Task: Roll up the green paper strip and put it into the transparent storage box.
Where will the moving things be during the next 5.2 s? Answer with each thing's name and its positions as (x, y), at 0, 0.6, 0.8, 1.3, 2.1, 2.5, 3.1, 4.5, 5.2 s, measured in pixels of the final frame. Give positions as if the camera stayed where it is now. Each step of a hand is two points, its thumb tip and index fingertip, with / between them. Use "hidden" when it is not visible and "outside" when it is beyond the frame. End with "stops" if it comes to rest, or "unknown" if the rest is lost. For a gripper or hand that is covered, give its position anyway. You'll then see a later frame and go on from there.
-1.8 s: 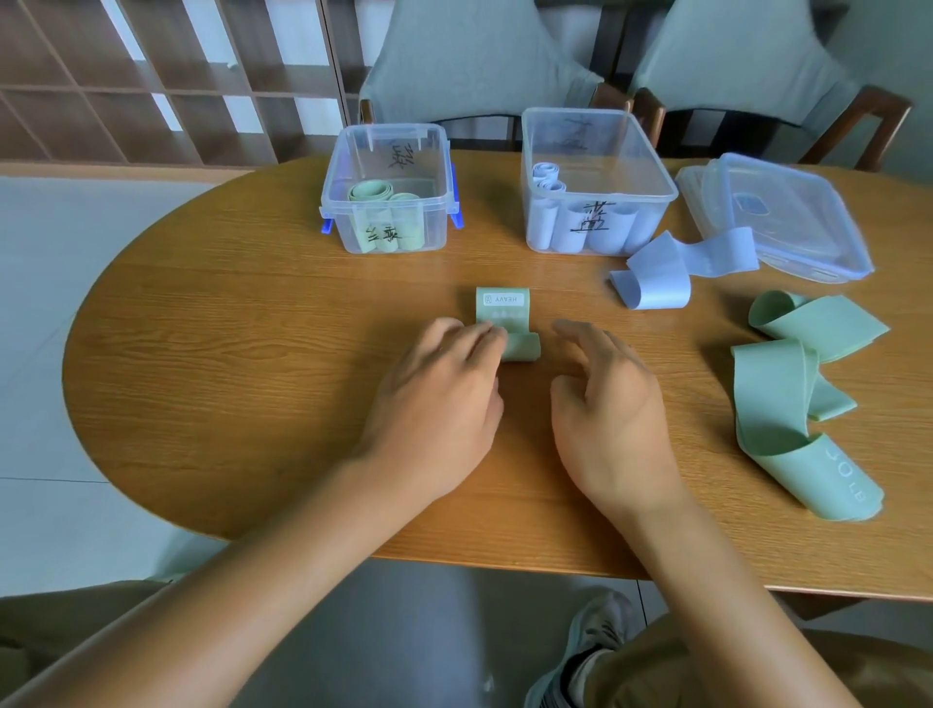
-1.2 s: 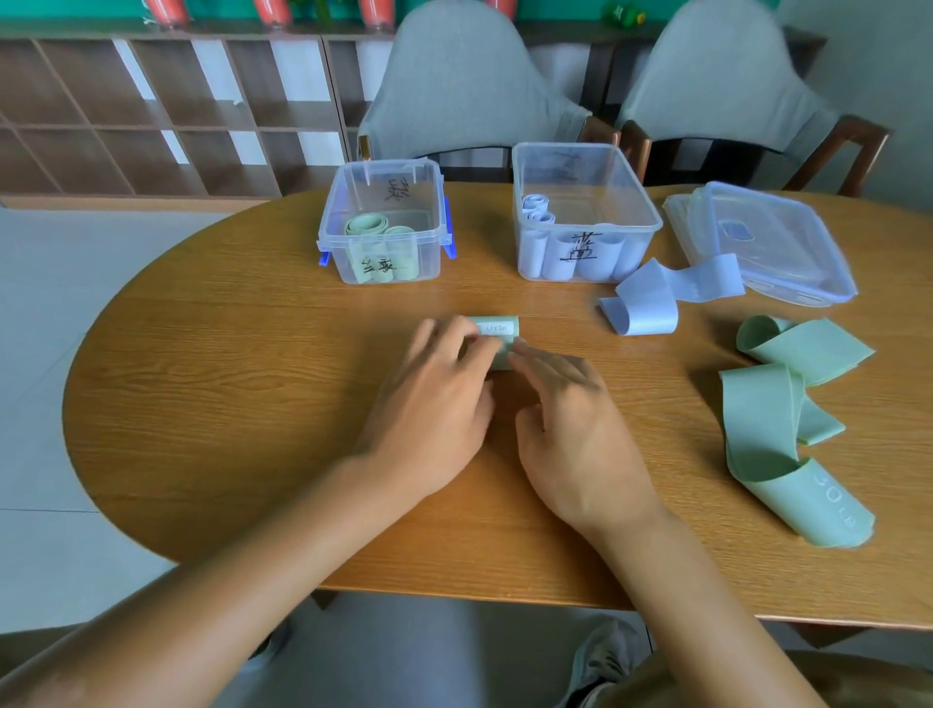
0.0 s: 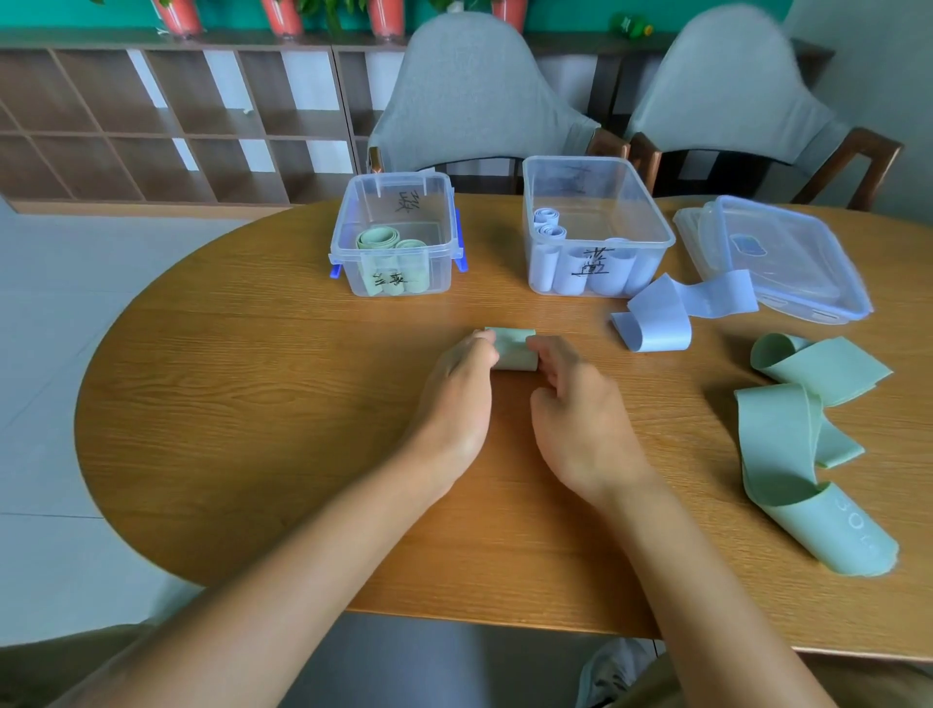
green paper strip: (512, 349) (517, 341) (521, 339) (517, 324) (517, 315) (534, 319) (474, 325) (435, 218) (437, 252)
left hand: (498, 344)/(515, 328) (503, 349)/(510, 321) (499, 372)/(497, 316) (505, 335)/(488, 322) (504, 334)/(510, 312) (538, 341)/(529, 321) (482, 344)/(477, 310) (435, 227)/(431, 205) (436, 245)/(441, 231)
right hand: (554, 401)/(530, 347) (544, 380)/(528, 320) (549, 373)/(538, 310) (558, 362)/(549, 307) (529, 360)/(533, 292) (550, 346)/(561, 275) (549, 344)/(536, 298) (548, 349)/(526, 314) (553, 347)/(527, 311)

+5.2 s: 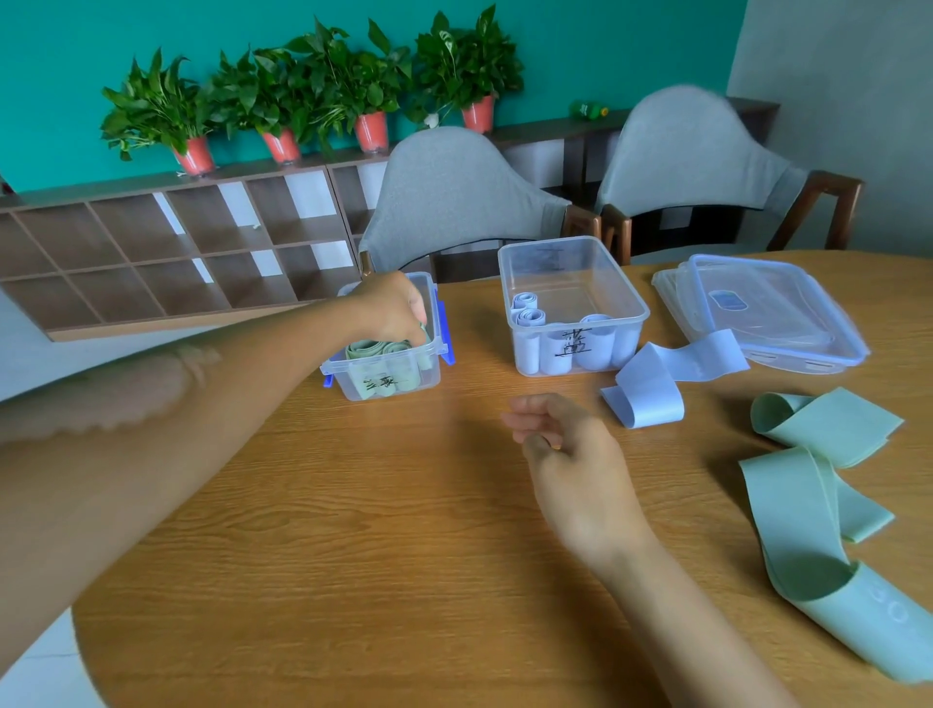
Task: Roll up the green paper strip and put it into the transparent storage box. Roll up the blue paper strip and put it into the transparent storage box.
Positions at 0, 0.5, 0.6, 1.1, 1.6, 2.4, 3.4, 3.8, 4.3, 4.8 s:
blue paper strip: (662, 375) (662, 375) (662, 375) (662, 375) (662, 375) (670, 377) (618, 480) (550, 470) (511, 499) (499, 482)
left hand: (421, 343)/(425, 329) (424, 348)/(424, 334) (426, 349)/(427, 335) (395, 332)/(417, 340) (430, 302)/(436, 315) (646, 399)/(627, 389) (560, 422)/(575, 420) (485, 374)/(513, 366) (485, 392)/(500, 380) (487, 399)/(482, 370)
right hand: (540, 439)/(509, 407) (546, 441)/(512, 409) (548, 441)/(514, 410) (546, 443)/(513, 415) (563, 428)/(536, 403) (731, 422)/(709, 388) (625, 459)/(614, 431) (587, 493)/(575, 465) (528, 553)/(526, 496) (531, 571)/(522, 493)

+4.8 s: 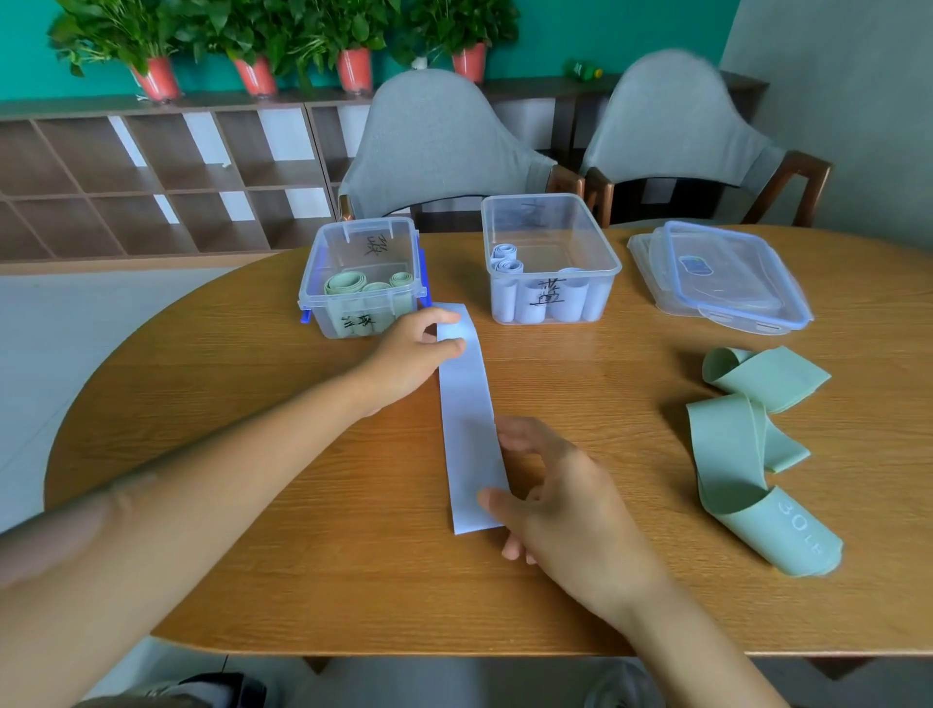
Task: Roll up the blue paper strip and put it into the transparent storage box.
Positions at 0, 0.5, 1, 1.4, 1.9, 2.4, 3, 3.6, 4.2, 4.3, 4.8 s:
blue paper strip: (469, 416) (464, 420) (449, 431) (443, 432) (444, 430) (441, 447) (441, 444) (437, 445) (442, 447) stops
left hand: (463, 340)/(459, 314) (454, 358)/(458, 334) (448, 538)/(445, 535) (451, 541)/(445, 538) (459, 537)/(440, 535) (454, 548)/(431, 561) (443, 541)/(422, 540) (439, 545)/(436, 559) (452, 547)/(439, 550) (447, 543)/(437, 548) (444, 518)/(435, 513)
right hand: (494, 487)/(490, 420) (508, 462)/(498, 446) (486, 525)/(487, 520) (481, 551)/(479, 545) (480, 537)/(488, 538) (477, 550)/(488, 559) (486, 548)/(488, 527) (517, 564)/(507, 593) (489, 545)/(493, 556) (486, 542)/(491, 560) (491, 520)/(502, 510)

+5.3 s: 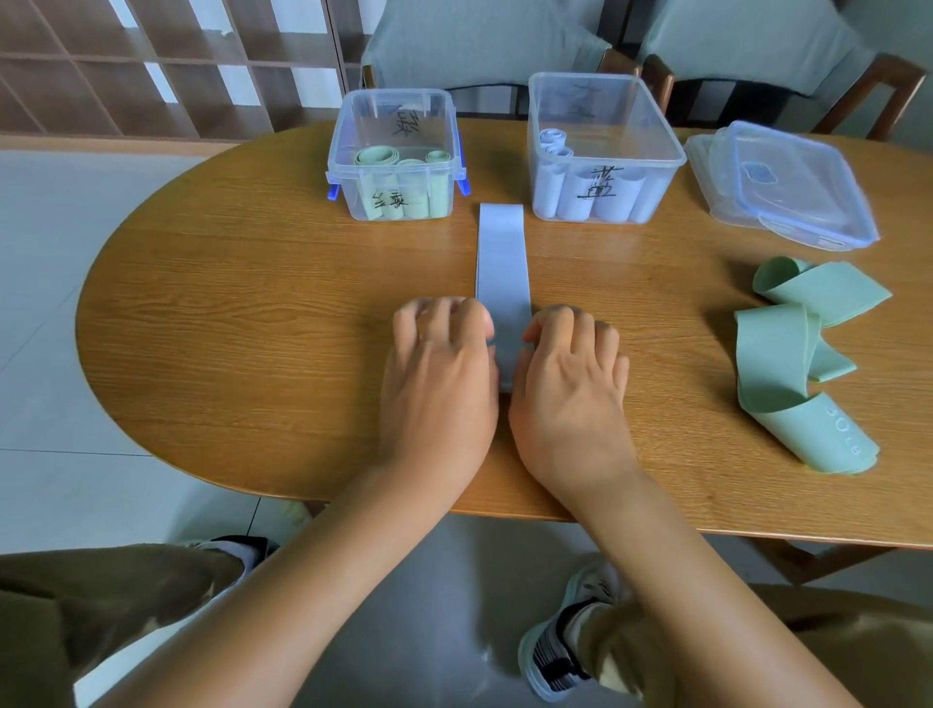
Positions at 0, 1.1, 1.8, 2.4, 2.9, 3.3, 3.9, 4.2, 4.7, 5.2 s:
blue paper strip: (503, 296) (496, 268) (478, 287) (448, 319) (439, 317) (430, 320) (423, 326) (416, 328) stops
left hand: (475, 353)/(479, 340) (452, 275)/(469, 275) (450, 350)/(452, 336) (416, 390)/(426, 371) (402, 382)/(417, 340) (393, 396)/(410, 345) (372, 402)/(404, 371) (380, 401)/(405, 374) (398, 412)/(405, 404) (393, 413)/(395, 405)
right hand: (535, 352)/(528, 338) (536, 270)/(545, 228) (563, 325)/(536, 308) (494, 417)/(474, 384) (485, 421)/(473, 380) (471, 425)/(468, 379) (465, 434)/(458, 380) (472, 431)/(471, 379) (473, 433)/(449, 391) (467, 449)/(440, 397)

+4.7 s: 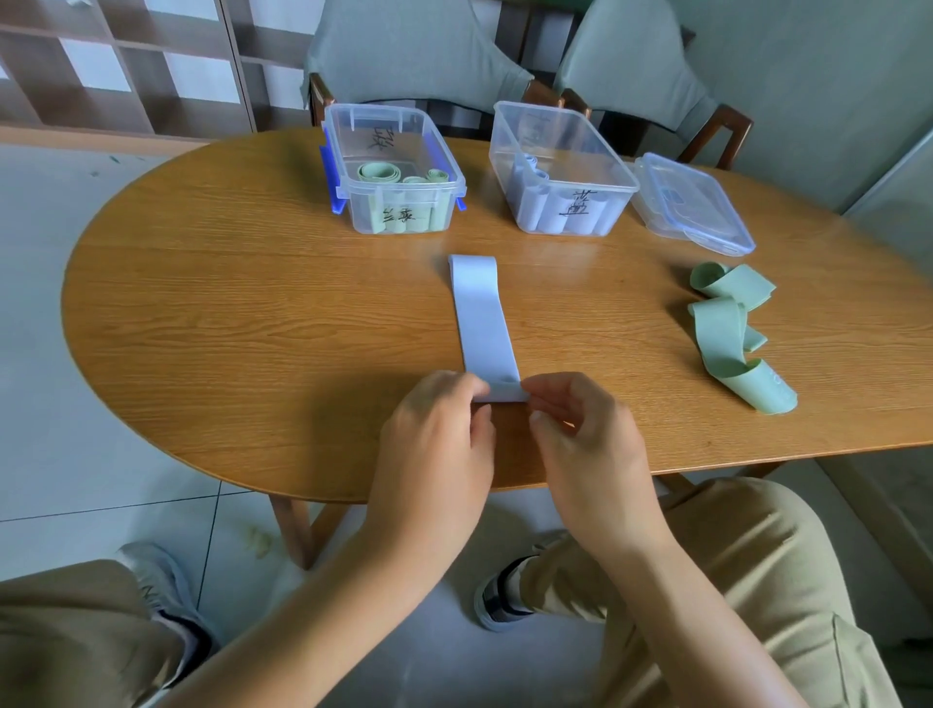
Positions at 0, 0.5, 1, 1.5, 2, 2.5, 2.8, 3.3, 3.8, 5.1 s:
blue paper strip: (484, 331) (483, 333) (480, 324) (479, 313) (479, 304) (476, 291) (473, 283) (471, 281) (470, 277) (461, 264)
left hand: (478, 408)/(486, 400) (463, 411)/(473, 402) (474, 388)/(470, 389) (476, 393)/(470, 372) (463, 373)/(467, 329) (458, 361)/(428, 317) stops
right hand: (547, 417)/(522, 385) (543, 431)/(514, 390) (544, 416)/(516, 366) (511, 379)/(502, 331) (527, 396)/(494, 351) (503, 356)/(473, 320) (496, 338)/(469, 298) (493, 340)/(481, 301) (490, 335)/(469, 304) (481, 278)/(470, 259)

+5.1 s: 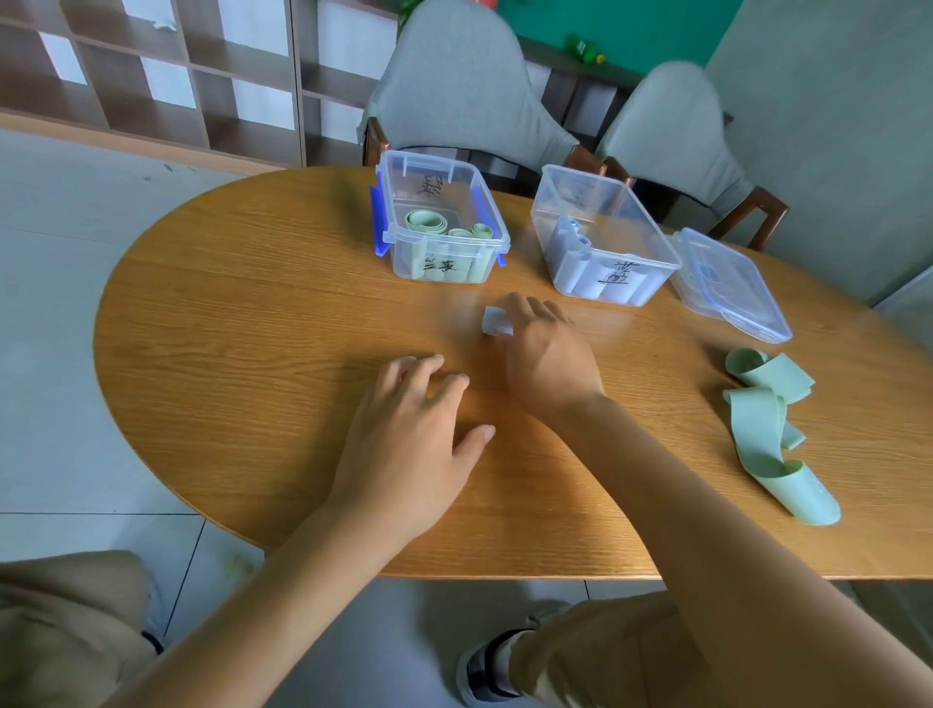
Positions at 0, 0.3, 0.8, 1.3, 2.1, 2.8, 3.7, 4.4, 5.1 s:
blue paper strip: (497, 321) (503, 326) (506, 408) (509, 409) (509, 415) (497, 391) (509, 359) (531, 316) (614, 209)
left hand: (488, 421)/(460, 378) (468, 379)/(455, 345) (495, 422)/(500, 408) (486, 422)/(495, 403) (467, 445)/(496, 393) (468, 412)/(484, 364) (504, 376)/(475, 357) (488, 380)/(463, 363) (468, 397)/(458, 372)
right hand: (515, 338)/(506, 317) (518, 345)/(507, 320) (513, 431)/(515, 394) (530, 465)/(542, 394) (531, 485)/(532, 398) (516, 426)/(505, 364) (530, 361)/(522, 333) (560, 306)/(551, 291) (627, 202)/(633, 198)

